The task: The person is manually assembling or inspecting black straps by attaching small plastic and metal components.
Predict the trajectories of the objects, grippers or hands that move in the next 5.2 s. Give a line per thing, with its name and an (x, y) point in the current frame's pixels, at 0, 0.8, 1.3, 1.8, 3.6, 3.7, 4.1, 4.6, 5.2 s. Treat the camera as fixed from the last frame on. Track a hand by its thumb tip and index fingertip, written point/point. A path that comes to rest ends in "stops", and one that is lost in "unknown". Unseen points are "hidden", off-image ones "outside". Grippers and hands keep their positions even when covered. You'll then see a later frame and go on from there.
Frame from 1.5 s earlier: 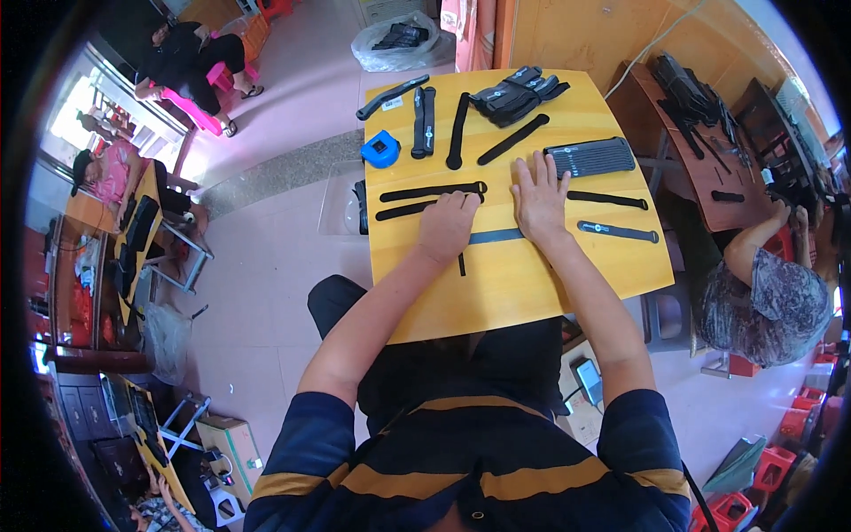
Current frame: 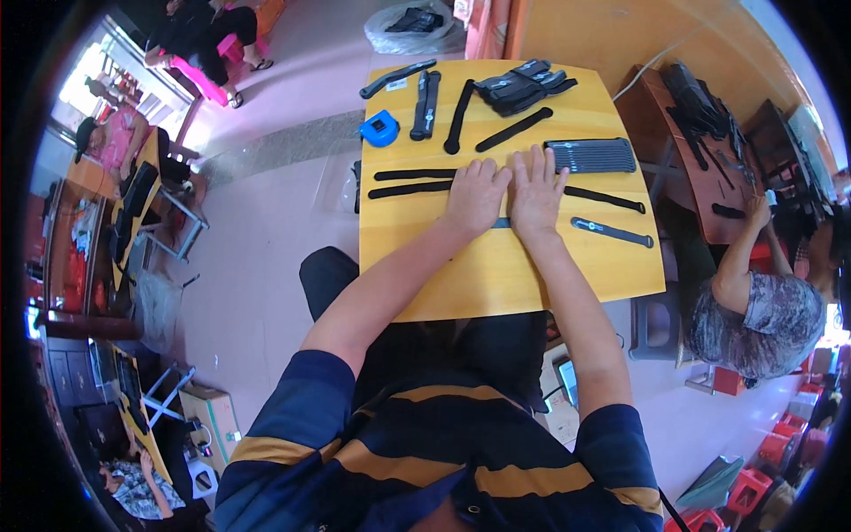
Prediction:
black strap with ring buckle and glossy logo side: (425, 188) (425, 188) (429, 191) (423, 182) (493, 242) (492, 241) (495, 237) stops
left hand: (495, 189)/(500, 176) (440, 190)/(451, 168) (422, 198)/(419, 190) (409, 189)/(408, 188) (428, 242)/(425, 248) (428, 241)/(425, 247) (433, 239)/(427, 246) stops
right hand: (515, 180)/(518, 153) (524, 184)/(524, 154) (518, 181)/(523, 155) (457, 222)/(459, 219) (543, 241)/(542, 249) (545, 237)/(543, 245) (551, 234)/(545, 230) stops

